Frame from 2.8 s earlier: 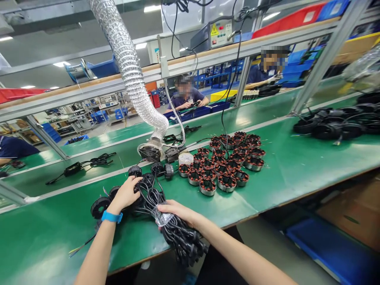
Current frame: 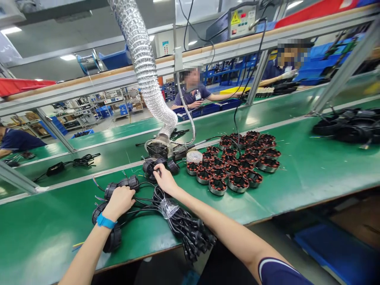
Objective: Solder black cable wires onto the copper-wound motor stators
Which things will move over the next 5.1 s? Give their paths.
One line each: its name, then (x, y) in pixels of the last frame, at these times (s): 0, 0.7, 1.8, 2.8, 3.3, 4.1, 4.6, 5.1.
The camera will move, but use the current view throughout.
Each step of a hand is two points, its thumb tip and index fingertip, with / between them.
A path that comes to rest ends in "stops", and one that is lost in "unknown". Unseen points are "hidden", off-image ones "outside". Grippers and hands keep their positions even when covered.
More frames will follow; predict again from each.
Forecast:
bundle of black cables with round caps: (167, 209) (167, 207) (168, 207) (162, 209) (159, 190) (161, 187) (163, 184) (168, 200)
small blue bin of black sleeves: (116, 60) (116, 60) (116, 60) (116, 60) (116, 60) (118, 59) (110, 53) (74, 111)
left hand: (133, 199)/(132, 198) (132, 196)/(137, 191) (137, 199)/(140, 183) (121, 201)/(114, 185) (104, 211)/(99, 194) (125, 55)/(111, 47) (111, 50)/(100, 43) (63, 117)/(53, 109)
right hand: (154, 172)/(154, 169) (157, 178)/(162, 172) (160, 176)/(160, 168) (112, 191)/(112, 182) (105, 216)/(111, 206) unknown

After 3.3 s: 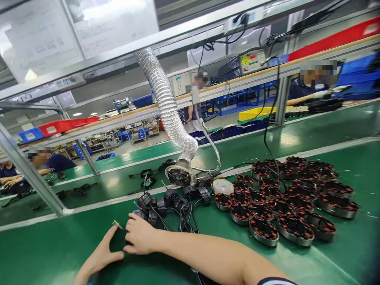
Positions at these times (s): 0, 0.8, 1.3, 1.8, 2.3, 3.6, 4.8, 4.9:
bundle of black cables with round caps: (185, 228) (185, 225) (185, 223) (197, 248) (198, 252) (196, 272) stops
small blue bin of black sleeves: (142, 101) (146, 99) (140, 96) (111, 142) (90, 217) stops
round black cap with wire leads: hidden hidden hidden hidden (192, 195) (192, 195) (152, 206) (151, 205)
left hand: (122, 245)/(118, 222) (153, 97)/(142, 92) (142, 95)/(135, 91) (105, 148)/(98, 141) (96, 220)/(95, 222) (103, 215)/(102, 214) (100, 209)/(101, 208) (100, 208)/(101, 207)

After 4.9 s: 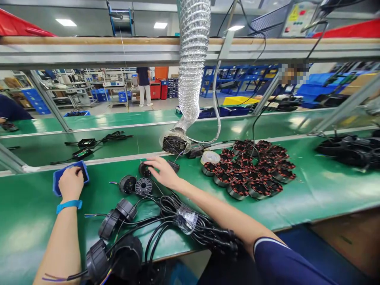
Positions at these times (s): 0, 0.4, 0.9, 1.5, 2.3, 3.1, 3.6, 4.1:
round black cap with wire leads: (173, 167) (170, 166) (143, 169) (141, 175) (141, 173) (140, 175) stops
round black cap with wire leads: (145, 169) (130, 180) stops
left hand: (81, 170)/(80, 169) (81, 171)/(80, 171) (81, 170)/(81, 170) (80, 168)/(81, 167) (128, 155)/(126, 158) (127, 157)/(125, 159) (128, 159)/(126, 160) (130, 160)/(127, 163)
right hand: (150, 168)/(144, 164) (173, 165)/(180, 159) (141, 163)/(140, 167) (139, 165)/(134, 161) (138, 163)/(132, 164) (137, 164)/(131, 166) (137, 163)/(131, 165) (134, 167)/(129, 169)

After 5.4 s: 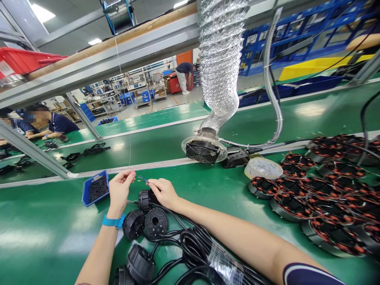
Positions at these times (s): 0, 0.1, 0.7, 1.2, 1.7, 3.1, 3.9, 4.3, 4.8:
round black cap with wire leads: (154, 197) (154, 197) (154, 197) (154, 197) (154, 198) (166, 179) (186, 184) stops
round black cap with wire leads: (144, 199) (144, 199) (144, 199) (144, 199) (144, 199) (144, 199) (156, 192) (155, 193) (153, 194)
left hand: (136, 173)/(134, 171) (136, 173)/(135, 172) (139, 174)/(140, 174) (138, 174)/(139, 175) (140, 176)/(141, 180) (108, 176)/(107, 180) (103, 182)/(104, 181) (103, 180)/(102, 182) (99, 180)/(102, 178)
right hand: (149, 184)/(144, 185) (149, 184)/(144, 185) (149, 185)/(144, 186) (148, 185)/(144, 186) (148, 185)/(144, 186) (162, 165)/(162, 158) (151, 186)/(146, 185) (158, 180)/(158, 184) (147, 185)/(144, 187)

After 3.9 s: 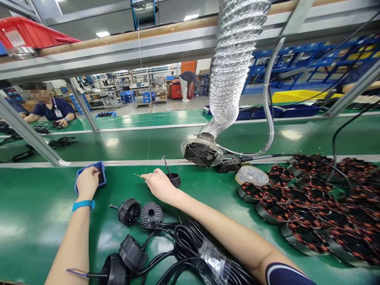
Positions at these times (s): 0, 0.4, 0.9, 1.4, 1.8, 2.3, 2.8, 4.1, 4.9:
left hand: (98, 172)/(99, 171) (98, 170)/(97, 172) (95, 170)/(97, 168) (97, 166)/(96, 167) (143, 174)/(141, 175) (146, 177)/(144, 178) (141, 174)/(140, 174) (143, 178)/(142, 178) (141, 173)/(138, 169)
right hand: (148, 181)/(143, 179) (155, 176)/(154, 180) (146, 178)/(142, 180) (145, 178)/(143, 177) (148, 174)/(147, 176) (148, 175)/(147, 176) (147, 176)/(146, 176) stops

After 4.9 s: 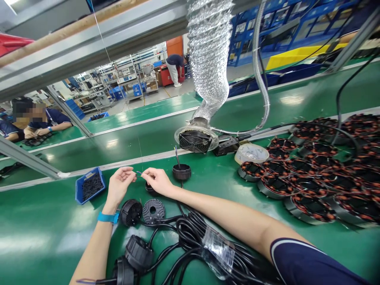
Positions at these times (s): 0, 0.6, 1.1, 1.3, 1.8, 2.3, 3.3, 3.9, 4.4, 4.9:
left hand: (137, 174)/(133, 170) (135, 173)/(131, 166) (135, 173)/(131, 166) (135, 174)/(131, 167) (136, 175)/(134, 168) (134, 173)/(131, 166) (136, 173)/(135, 171) (119, 169)/(120, 167) (138, 175)/(143, 166) (141, 176)/(142, 175)

